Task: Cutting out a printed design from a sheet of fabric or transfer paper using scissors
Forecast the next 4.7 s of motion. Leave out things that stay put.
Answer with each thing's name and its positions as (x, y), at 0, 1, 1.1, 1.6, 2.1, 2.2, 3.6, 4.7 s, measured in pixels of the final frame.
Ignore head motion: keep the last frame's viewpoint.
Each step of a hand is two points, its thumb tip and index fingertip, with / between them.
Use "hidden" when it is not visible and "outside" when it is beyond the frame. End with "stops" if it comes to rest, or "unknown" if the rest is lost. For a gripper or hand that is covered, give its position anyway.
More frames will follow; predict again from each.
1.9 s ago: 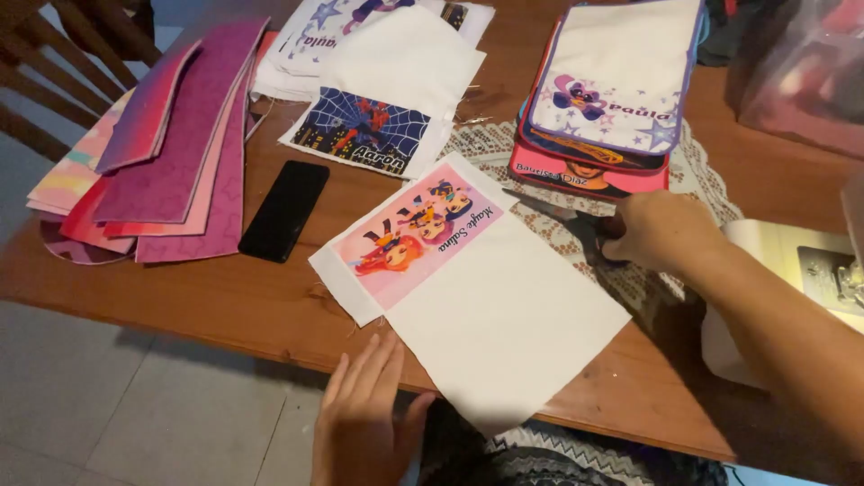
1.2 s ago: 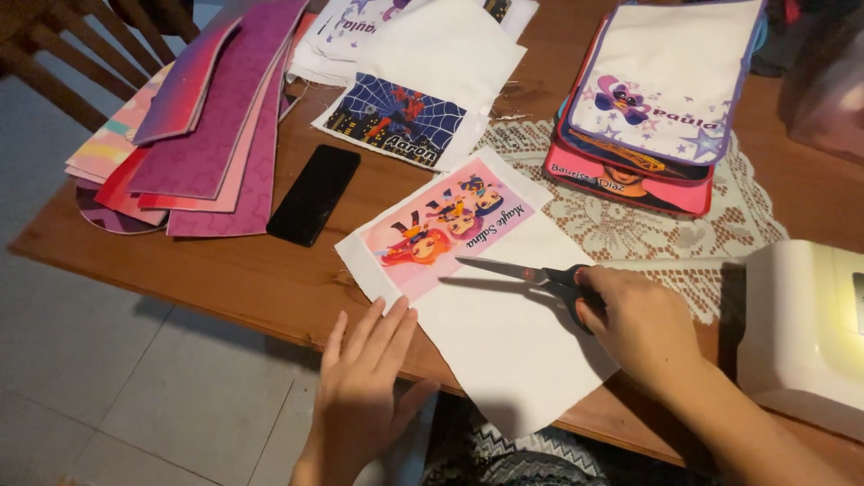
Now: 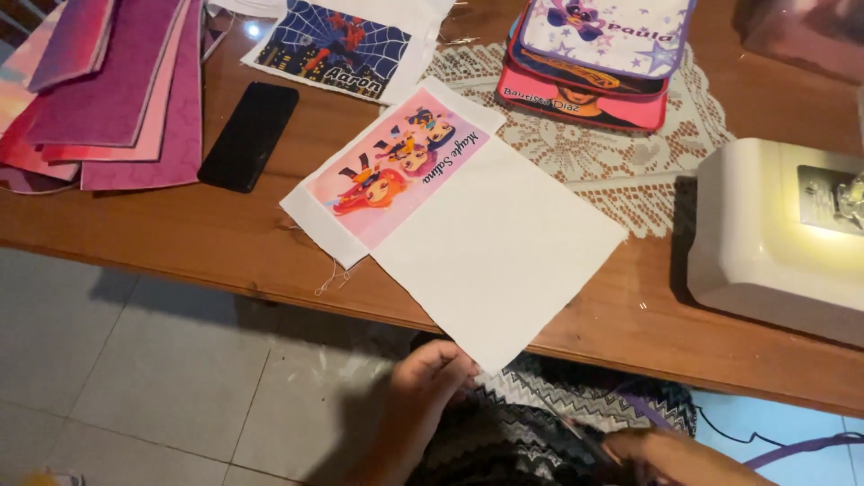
black-handled scissors: (583, 435) (542, 429) (543, 429) (543, 429) (539, 421) (537, 420) (519, 420) (513, 421)
white fabric with pink Mayte Salina print: (456, 227) (457, 226) (457, 224) (458, 227) (462, 234) (462, 233) (468, 251) (472, 264)
left hand: (466, 363)/(472, 376) (485, 377)/(468, 396) (486, 376)/(471, 397) (488, 379)/(476, 397) (490, 389)/(486, 396) (490, 391)/(487, 398) (473, 397)/(475, 397) (485, 421)/(496, 415)
right hand: (604, 474)/(586, 459) (543, 470)/(591, 477) (546, 471)/(594, 478) (541, 469)/(591, 478) (541, 469)/(588, 473) (540, 470)/(586, 471) (527, 469)/(577, 472) (516, 471)/(562, 463)

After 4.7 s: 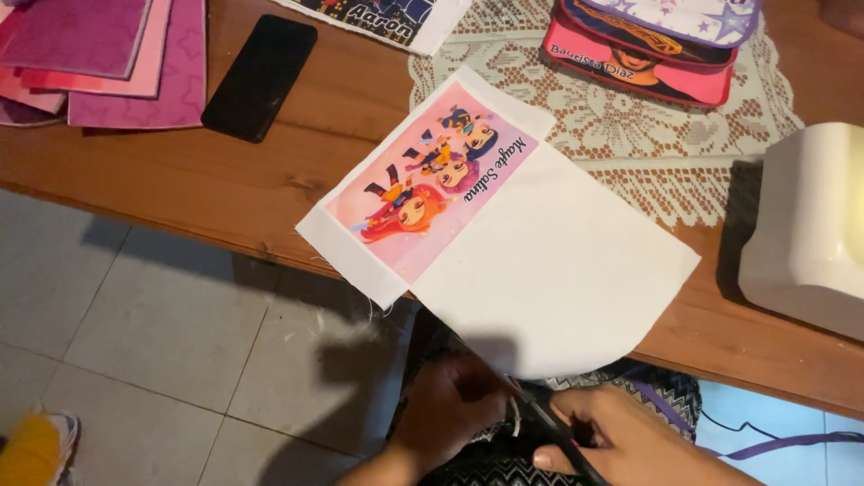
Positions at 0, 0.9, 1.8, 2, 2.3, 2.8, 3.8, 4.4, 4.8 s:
black-handled scissors: (529, 401) (519, 394) (510, 388) (509, 388) (509, 388) (509, 385) (501, 381) stops
white fabric with pink Mayte Salina print: (495, 236) (496, 239) (498, 242) (498, 243) (498, 244) (501, 246) (504, 249) (507, 254) (509, 257)
left hand: (501, 399)/(513, 394) (481, 376)/(481, 378) (467, 368)/(467, 366) (457, 360)/(459, 366) (459, 362)/(461, 367) (464, 363)/(467, 368) (452, 357)/(454, 364) (459, 360)/(454, 370) (463, 367)/(458, 374)
right hand: (531, 451)/(578, 446) (525, 444)/(572, 446) (521, 440)/(572, 439) (520, 441)/(569, 443) (517, 441)/(570, 440) (514, 441)/(567, 435) (510, 436)/(563, 432) (508, 432)/(563, 428) (505, 434)/(558, 427)

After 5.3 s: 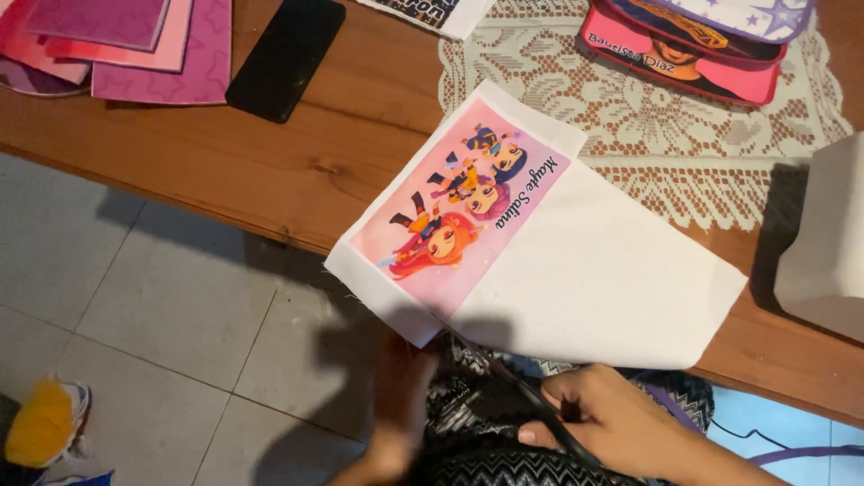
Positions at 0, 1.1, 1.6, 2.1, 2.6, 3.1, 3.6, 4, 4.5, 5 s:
black-handled scissors: (512, 377) (512, 382) (513, 381) (511, 381) (510, 382) (499, 379) (504, 377) (493, 380) stops
white fabric with pink Mayte Salina print: (531, 257) (539, 261) (539, 258) (541, 260) (548, 261) (558, 264) (557, 266) (560, 265) stops
left hand: (429, 360)/(425, 321) (441, 345)/(442, 327) (433, 343)/(432, 337) (432, 346)/(433, 339) (437, 354)/(431, 350) (456, 360)/(449, 338) (447, 358)/(438, 330) (433, 360)/(421, 372) (454, 363)/(458, 353) (439, 361)/(437, 346)
right hand: (519, 431)/(573, 428) (523, 444)/(578, 437) (518, 442)/(570, 434) (516, 439)/(564, 437) (513, 445)/(567, 437) (514, 449)/(560, 432) (520, 433)/(530, 419) (508, 451)/(553, 434) (514, 443)/(562, 435) (513, 437)/(548, 426)

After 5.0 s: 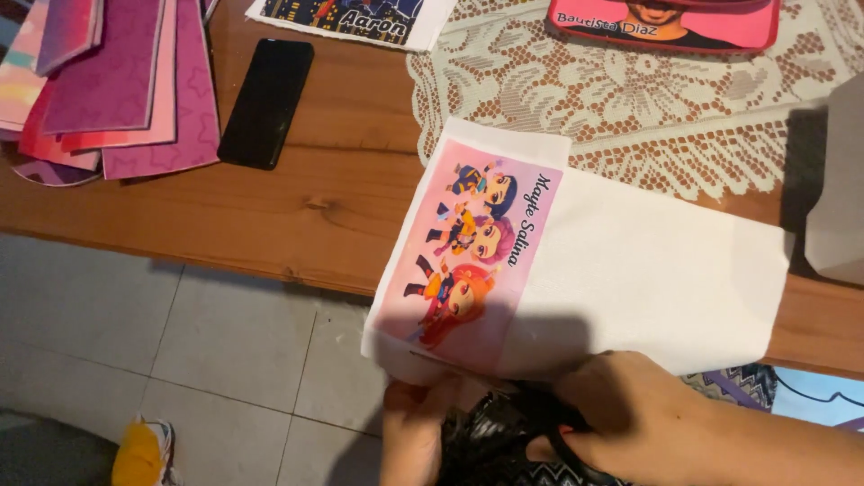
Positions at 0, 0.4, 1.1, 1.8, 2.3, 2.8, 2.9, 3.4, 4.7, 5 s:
black-handled scissors: (510, 387) (514, 392) (500, 389) (498, 387) (504, 387) (497, 386) (493, 386) (497, 387) (497, 391) (500, 394)
white fabric with pink Mayte Salina print: (571, 261) (573, 261) (580, 262) (580, 262) (579, 265) (580, 266) (581, 267) (583, 269) (592, 271) (594, 273)
left hand: (456, 375)/(452, 360) (444, 368)/(434, 331) (457, 370)/(456, 335) (459, 372)/(448, 330) (435, 361)/(438, 327) (444, 363)/(462, 333) (447, 361)/(463, 330) (419, 371)/(428, 329) (439, 375)/(449, 363) (442, 373)/(455, 365)
right hand: (531, 449)/(570, 431) (538, 455)/(556, 429) (526, 465)/(575, 436) (519, 448)/(554, 425) (523, 452)/(543, 422) (523, 455)/(550, 430) (521, 459)/(499, 394) (512, 459)/(553, 429) (505, 461)/(555, 442) (511, 463)/(549, 433)

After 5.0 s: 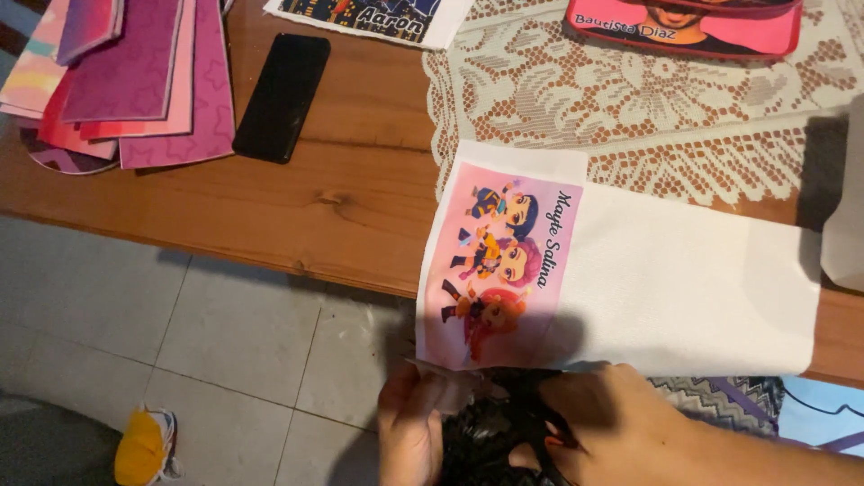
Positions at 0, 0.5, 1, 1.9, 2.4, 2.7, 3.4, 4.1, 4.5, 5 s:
black-handled scissors: (505, 393) (508, 394) (508, 393) (496, 387) (483, 386) (494, 376) (515, 164) (644, 423) (582, 403) (586, 406)
white fabric with pink Mayte Salina print: (606, 273) (609, 272) (610, 270) (612, 276) (601, 285) (600, 280) (565, 211) (581, 207) (578, 211) (577, 214)
left hand: (448, 371)/(460, 362) (444, 366)/(447, 368) (449, 364)/(456, 353) (450, 368)/(459, 343) (455, 374)/(460, 364) (353, 342)/(345, 332) (484, 342)/(511, 351) (512, 353)/(511, 360) (523, 362)/(511, 375) (530, 366)/(523, 378)
right hand: (515, 462)/(553, 434) (517, 459)/(554, 431) (513, 451)/(546, 424) (500, 448)/(540, 447) (494, 453)/(518, 410) (506, 436)/(520, 382) (559, 206)/(564, 144) (666, 484)/(656, 443) (582, 465)/(626, 444) (594, 464)/(640, 457)

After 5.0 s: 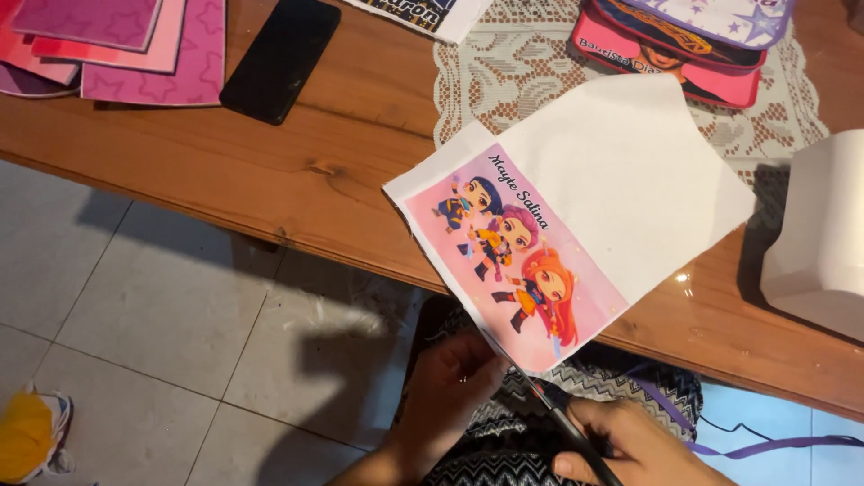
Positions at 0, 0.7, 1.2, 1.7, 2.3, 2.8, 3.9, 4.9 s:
black-handled scissors: (549, 404) (555, 405) (550, 409) (538, 408) (538, 403) (541, 408) (529, 397) (522, 391)
white fabric with pink Mayte Salina print: (572, 219) (580, 222) (576, 226) (575, 228) (582, 231) (588, 231) (594, 233) (599, 238)
left hand: (504, 361)/(496, 373) (527, 377)/(515, 391) (498, 368)/(505, 368) (492, 381)/(493, 378) (497, 388)/(496, 383) (477, 366)/(484, 355) (492, 374)/(499, 367) (480, 372)/(490, 369)
right hand: (555, 458)/(593, 455) (562, 463)/(604, 463) (553, 465)/(596, 467) (542, 466)/(588, 461) (546, 452)/(555, 428) (546, 462)/(574, 445) (534, 453)/(575, 445) (532, 460)/(525, 407)

